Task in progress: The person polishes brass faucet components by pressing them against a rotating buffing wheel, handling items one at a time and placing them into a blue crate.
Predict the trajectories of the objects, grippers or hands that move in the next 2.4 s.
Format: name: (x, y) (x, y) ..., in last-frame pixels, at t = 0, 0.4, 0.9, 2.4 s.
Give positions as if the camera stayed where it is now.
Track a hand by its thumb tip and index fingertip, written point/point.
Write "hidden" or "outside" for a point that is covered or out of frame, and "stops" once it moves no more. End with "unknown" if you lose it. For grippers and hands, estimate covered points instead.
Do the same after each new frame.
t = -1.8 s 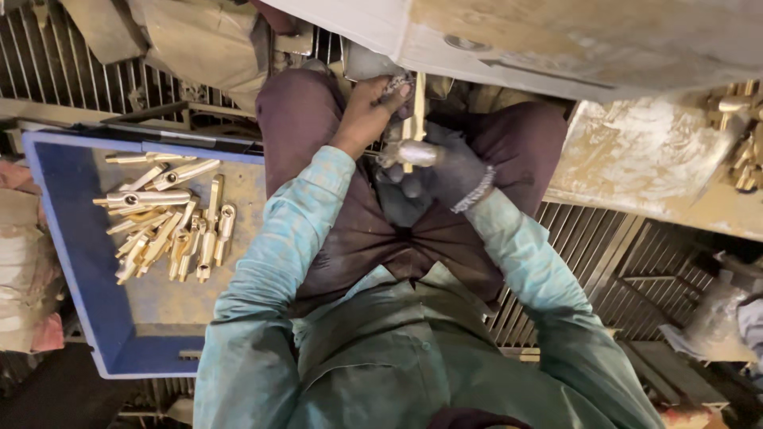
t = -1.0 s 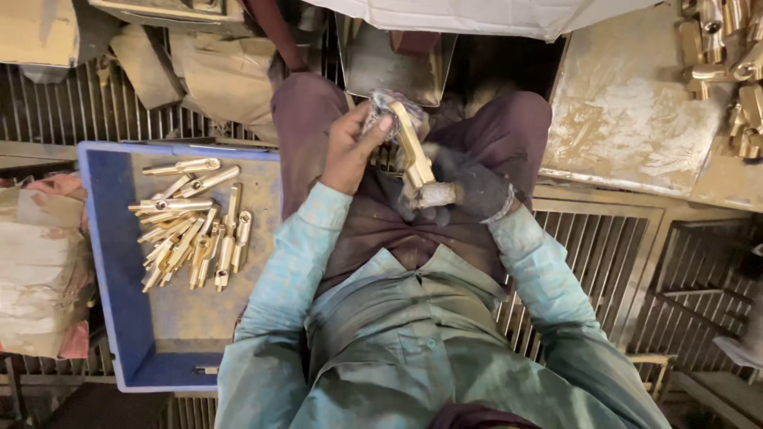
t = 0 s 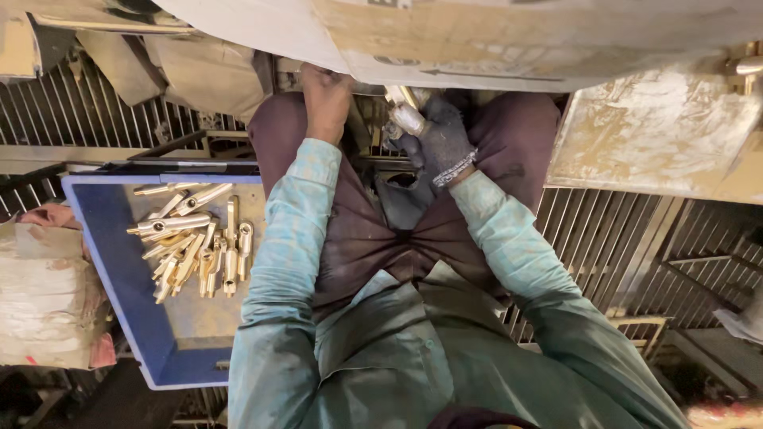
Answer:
brass faucet handle: (401, 98) (402, 94) (421, 174) (412, 115)
small patterned rag: (351, 116) (356, 136) (362, 161) (368, 118)
left hand: (350, 71)/(332, 65) (360, 59)/(354, 65) (374, 189)/(358, 148) (365, 125)/(367, 113)
right hand: (400, 110)/(399, 110) (401, 116)/(397, 112) (451, 201)/(466, 153) (459, 133)/(453, 121)

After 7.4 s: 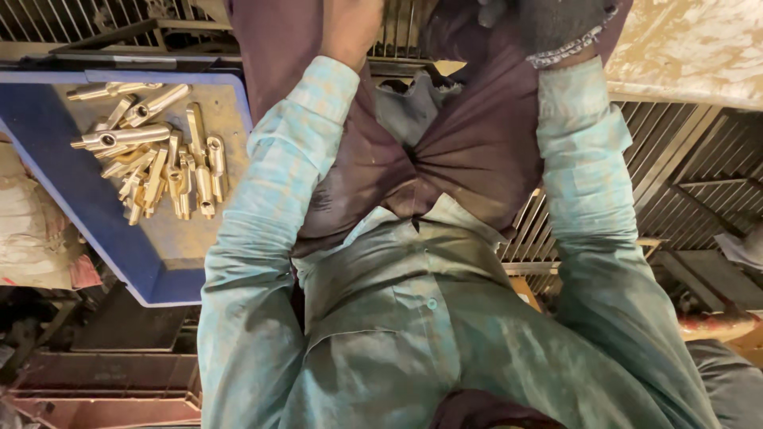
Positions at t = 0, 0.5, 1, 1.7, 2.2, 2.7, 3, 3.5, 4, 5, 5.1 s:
brass faucet handle: hidden hidden (318, 111) (157, 177) stops
brass faucet handle: hidden hidden hidden hidden hidden hidden (512, 135) (489, 179) (471, 154) (445, 40) (445, 27)
small patterned rag: hidden hidden (208, 182) (451, 96) (468, 64) (488, 110) (472, 72) (451, 107) (457, 90) outside outside

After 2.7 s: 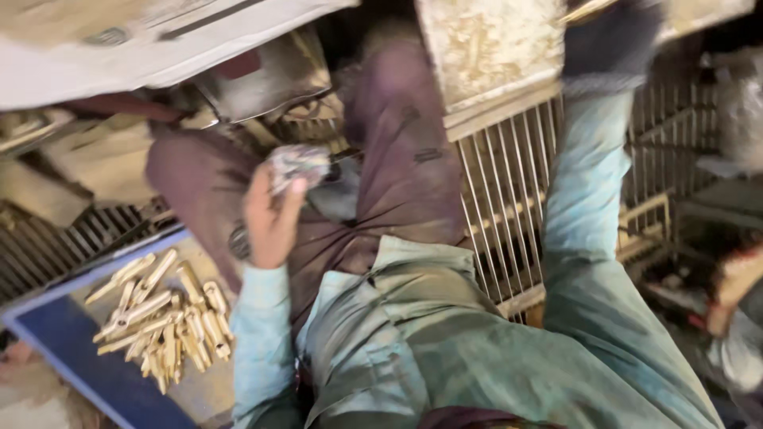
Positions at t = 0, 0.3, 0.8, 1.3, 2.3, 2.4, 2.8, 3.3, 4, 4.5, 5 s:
brass faucet handle: hidden (360, 176) (317, 212) (297, 200) (283, 133) (283, 125) (276, 139) (275, 161) (268, 121) (268, 115) (278, 181)
small patterned rag: (298, 167) (280, 147) (266, 175) (263, 163) (261, 111) (253, 107) (242, 115) (230, 158) (245, 97) (255, 103) (230, 184)
left hand: (298, 180)/(291, 159) (268, 180)/(267, 149) (263, 188)/(267, 166) (267, 177)/(266, 151) (264, 111)/(265, 105) (259, 106)/(264, 102) (247, 121)/(261, 110) (250, 173)/(228, 149) (254, 91)/(260, 87) (251, 99)/(263, 97) (241, 187)/(235, 167)

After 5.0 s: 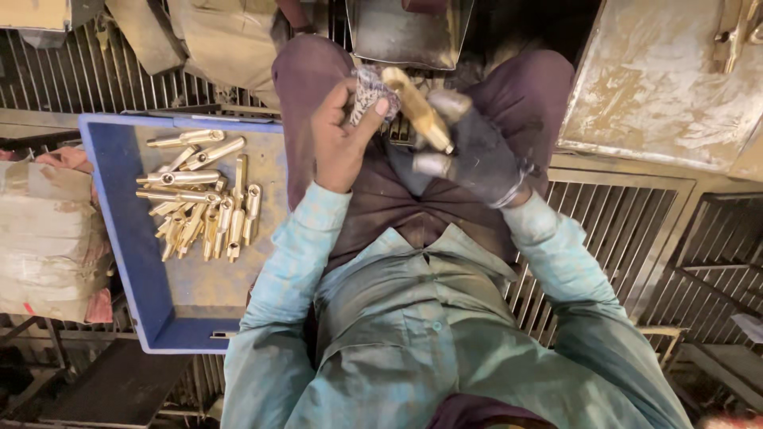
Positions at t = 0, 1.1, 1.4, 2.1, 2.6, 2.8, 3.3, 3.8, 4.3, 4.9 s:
brass faucet handle: (418, 110) (405, 26) (415, 13) (406, 32) (423, 40) (457, 50) (430, 44) (434, 8) (427, 4) (457, 19)
small patterned rag: (371, 95) (366, 0) outside (363, 3) (414, 8) (431, 9) (355, 43) (383, 10) (391, 15) (393, 13)
left hand: (382, 101)/(380, 81) (364, 1)/(350, 9) outside (378, 6)/outside (407, 0)/(396, 15) (438, 8)/outside (363, 64)/(349, 21) (391, 16)/(389, 1) (391, 10)/(395, 13) (391, 43)/(378, 1)
right hand: (420, 162)/(427, 106) (405, 35)/(408, 35) (413, 39)/(423, 22) (407, 70)/(401, 50) (418, 78)/(413, 71) (407, 81)/(401, 71) (461, 62)/(474, 20) (480, 20)/(487, 16) (470, 11)/(480, 2) (486, 38)/outside

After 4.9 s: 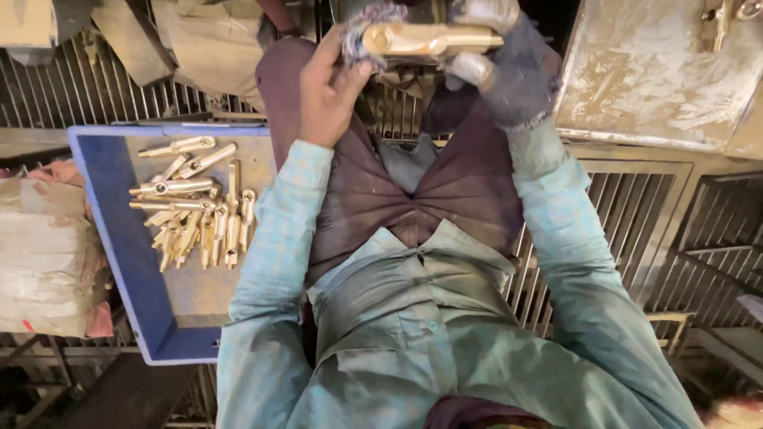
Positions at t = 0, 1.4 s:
left hand: (367, 65)/(352, 25) (372, 54)/(368, 34)
right hand: (457, 57)/(466, 16) (445, 47)/(455, 20)

